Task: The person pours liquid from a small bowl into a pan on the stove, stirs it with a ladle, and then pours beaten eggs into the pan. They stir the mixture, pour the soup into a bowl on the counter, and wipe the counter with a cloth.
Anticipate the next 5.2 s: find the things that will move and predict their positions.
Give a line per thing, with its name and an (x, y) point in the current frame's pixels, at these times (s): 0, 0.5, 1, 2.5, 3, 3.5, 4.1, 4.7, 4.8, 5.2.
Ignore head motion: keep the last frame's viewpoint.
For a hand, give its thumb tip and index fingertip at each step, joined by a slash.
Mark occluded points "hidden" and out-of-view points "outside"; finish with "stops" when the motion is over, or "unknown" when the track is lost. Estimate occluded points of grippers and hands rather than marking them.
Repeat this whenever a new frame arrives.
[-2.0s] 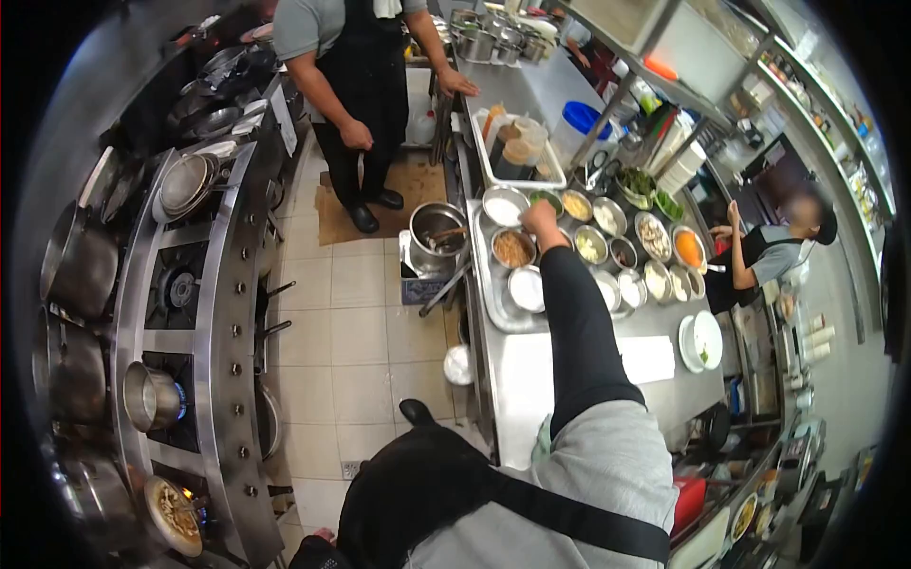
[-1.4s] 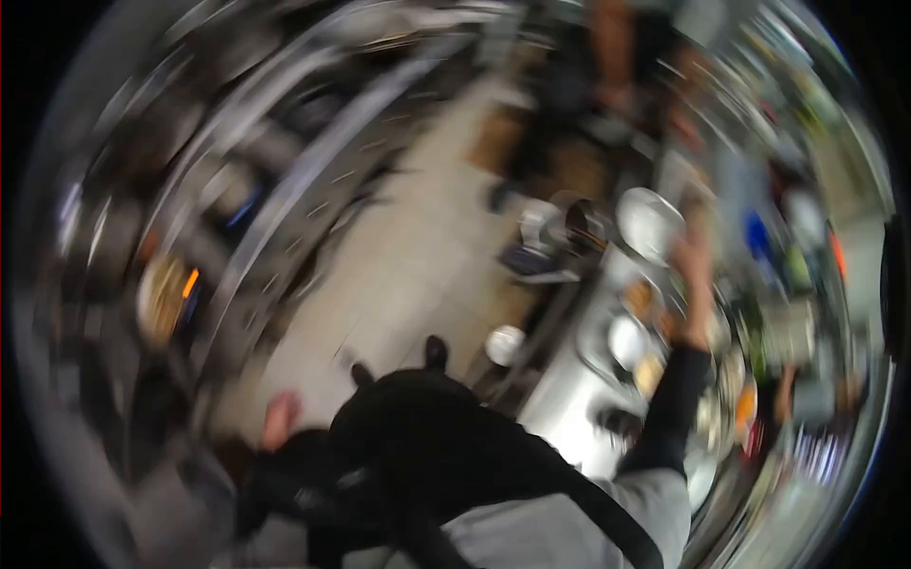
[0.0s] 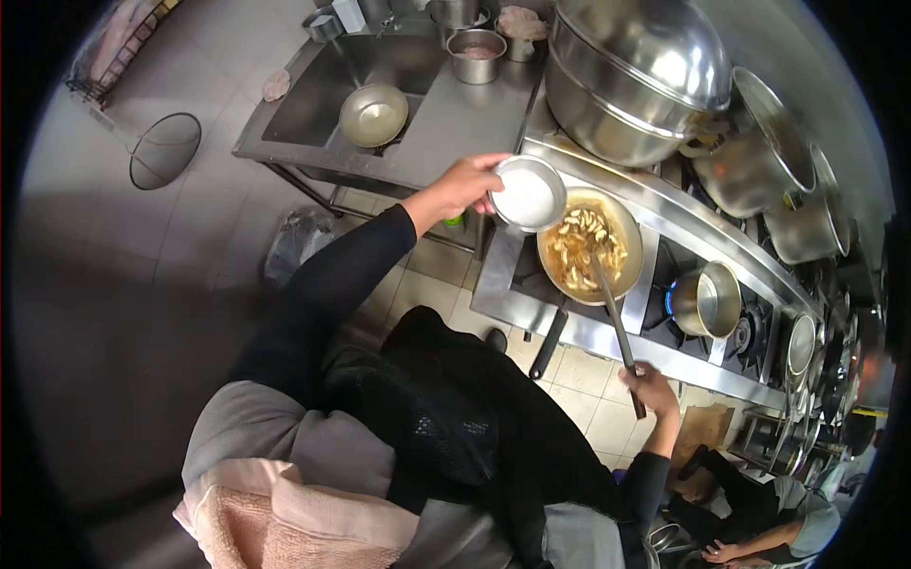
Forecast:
small steel bowl of white liquid: (527, 193) (471, 98) (464, 104) stops
long metal ladle with wooden handle: (613, 313) (587, 276) (595, 295) (550, 269) (578, 286) (560, 289) (551, 281) (546, 281) stops
left hand: (502, 185)/(513, 161) (450, 83)/(446, 72) (488, 187)/(503, 165) (411, 49)/(409, 48) (447, 61)/(455, 60) (460, 91)/(482, 87) (465, 96)/(480, 90) (467, 96)/(468, 92) (462, 92)/(470, 94) (463, 99)/(476, 98)
right hand: (622, 371)/(636, 363) (565, 356)/(575, 354) (550, 362)/(562, 362) (485, 288)/(492, 306) (530, 327)/(541, 335) (521, 327)/(538, 334) (498, 317)/(510, 328) (497, 315)/(509, 325) (497, 315)/(509, 326) (493, 313)/(501, 324)

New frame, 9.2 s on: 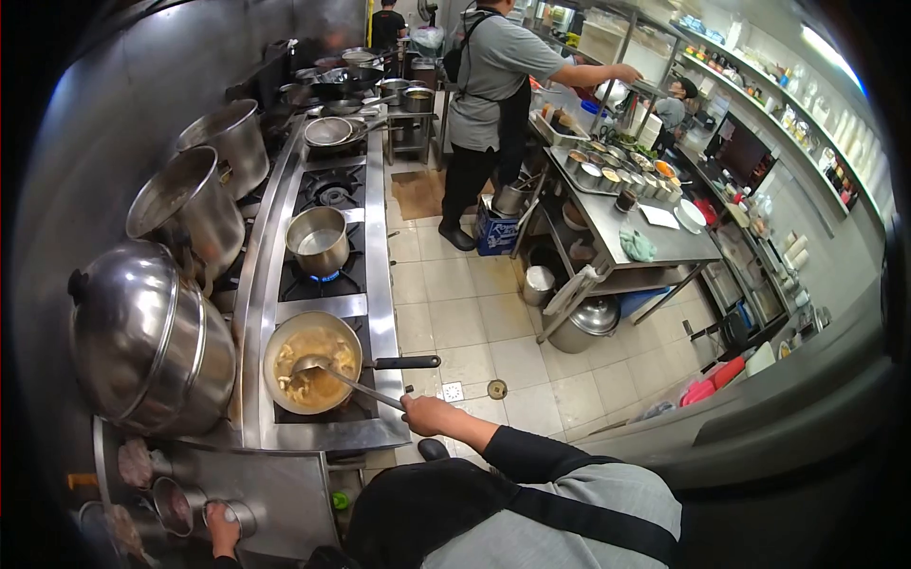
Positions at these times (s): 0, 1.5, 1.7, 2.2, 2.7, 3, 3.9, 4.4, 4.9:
long metal ladle with wooden handle: (362, 388) (359, 386) (356, 385) (370, 388) (351, 392) (346, 390) (337, 404) (342, 355) (361, 374)
left hand: (229, 514)/(226, 505) (227, 518)/(226, 509) (238, 530)/(234, 511) (242, 518)/(233, 503) (230, 521)/(231, 507) (198, 558)/(198, 547) outside (212, 567)/(209, 566) (237, 534)/(231, 539)
right hand: (404, 414)/(410, 404) (402, 413)/(409, 403) (401, 414)/(408, 403) (406, 407)/(409, 399) (395, 414)/(405, 409) (395, 414)/(403, 405) (377, 428)/(389, 426) (378, 377)/(387, 376) (394, 384)/(397, 388)

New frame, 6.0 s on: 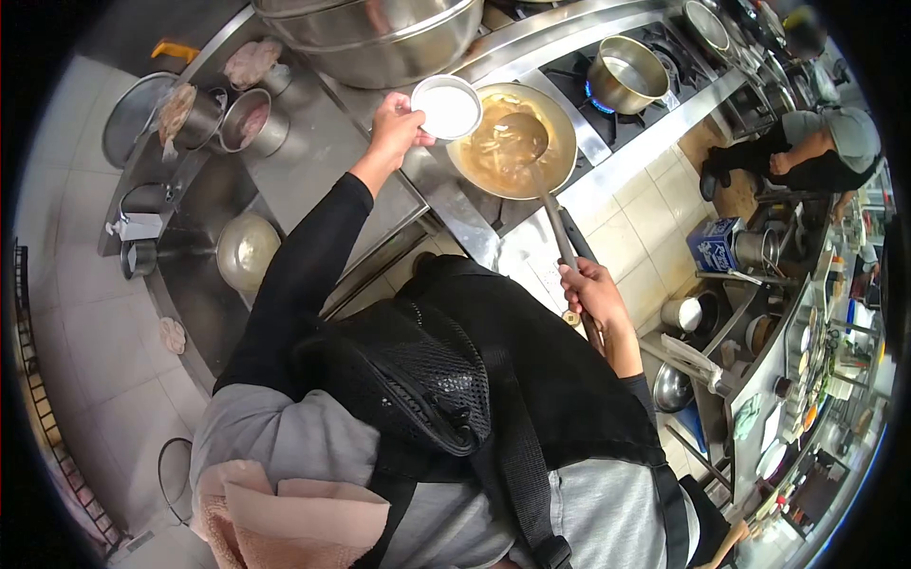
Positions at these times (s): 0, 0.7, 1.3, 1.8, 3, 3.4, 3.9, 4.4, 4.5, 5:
small steel bowl of white liquid: (446, 108) (474, 84) (486, 85) (489, 86) (487, 79) (491, 77) (485, 82) (498, 80) (500, 79) (491, 77)
long metal ladle with wooden handle: (552, 211) (548, 196) (582, 197) (542, 215) (543, 213) (589, 196) (528, 206) (589, 193) (590, 185) (536, 216)
left hand: (424, 112)/(412, 102) (454, 89)/(443, 80) (467, 89)/(457, 79) (470, 91)/(458, 80) (469, 83)/(458, 70) (472, 83)/(461, 72) (468, 90)/(455, 79) (481, 86)/(471, 74) (482, 85)/(471, 72) (474, 85)/(459, 72)
right hand: (562, 263)/(564, 271) (554, 239)/(560, 245) (582, 255)/(585, 260) (548, 246)/(553, 254) (556, 256)/(556, 264) (594, 255)/(600, 255) (538, 240)/(540, 248) (590, 254)/(590, 258) (592, 247)/(597, 244) (551, 250)/(552, 258)

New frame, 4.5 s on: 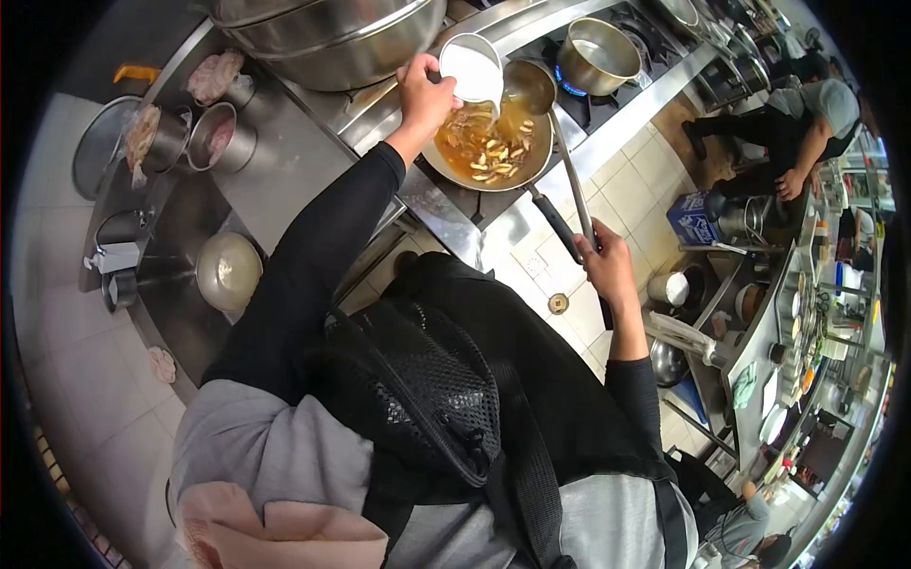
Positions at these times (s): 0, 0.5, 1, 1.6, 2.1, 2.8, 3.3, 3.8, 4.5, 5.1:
small steel bowl of white liquid: (470, 70) (459, 69) (439, 84) (408, 118) (394, 125) (440, 85) (455, 75) (394, 110) (356, 147) (358, 146)
long metal ladle with wooden handle: (571, 171) (517, 207) (584, 187) (546, 219) (573, 172) (538, 215) (563, 183) (530, 202) (548, 209) (568, 175)
left hand: (451, 77)/(439, 64) (443, 78)/(427, 66) (419, 100)/(402, 89) (391, 133)/(379, 120) (376, 142)/(357, 137) (424, 93)/(410, 84) (437, 84)/(424, 75) (374, 123)/(357, 117) (340, 168)/(326, 166) (343, 166)/(329, 163)
right hand: (578, 233)/(583, 230) (536, 240)/(538, 248) (593, 255)/(592, 243) (560, 259)/(554, 265) (578, 232)/(578, 227) (551, 261)/(548, 260) (569, 235)/(575, 221) (549, 241)/(549, 245) (563, 264)/(567, 266) (578, 235)/(574, 233)

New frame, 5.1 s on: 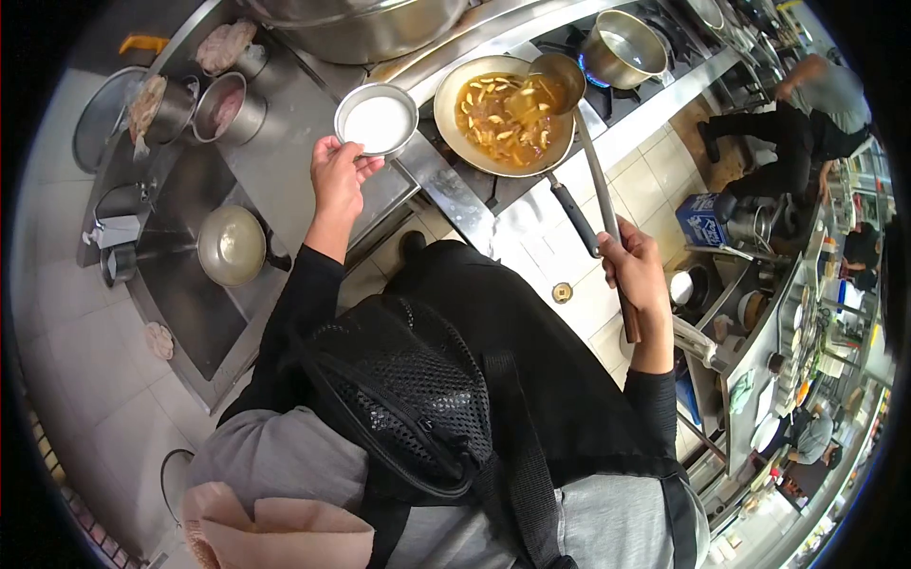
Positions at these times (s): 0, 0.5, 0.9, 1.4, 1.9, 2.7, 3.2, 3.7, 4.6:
small steel bowl of white liquid: (376, 121) (410, 84) (459, 69) (468, 64) (428, 80) (468, 59) (486, 58) (482, 57) (470, 58)
long metal ladle with wooden handle: (595, 168) (538, 185) (578, 204) (574, 161) (571, 188) (539, 198) (595, 176) (541, 195) (537, 190)
left hand: (359, 141)/(344, 137) (391, 99)/(373, 90) (441, 77)/(428, 68) (448, 72)/(434, 64) (410, 89)/(392, 82) (451, 65)/(436, 56) (470, 62)/(457, 52) (466, 61)/(449, 52) (447, 67)/(436, 55)
right hand: (602, 230)/(596, 227) (549, 230)/(549, 233) (589, 257)/(584, 254) (580, 217)/(585, 199) (589, 241)/(586, 245) (562, 237)/(564, 246) (597, 233)/(595, 221) (564, 233)/(564, 240) (562, 235)/(557, 238)

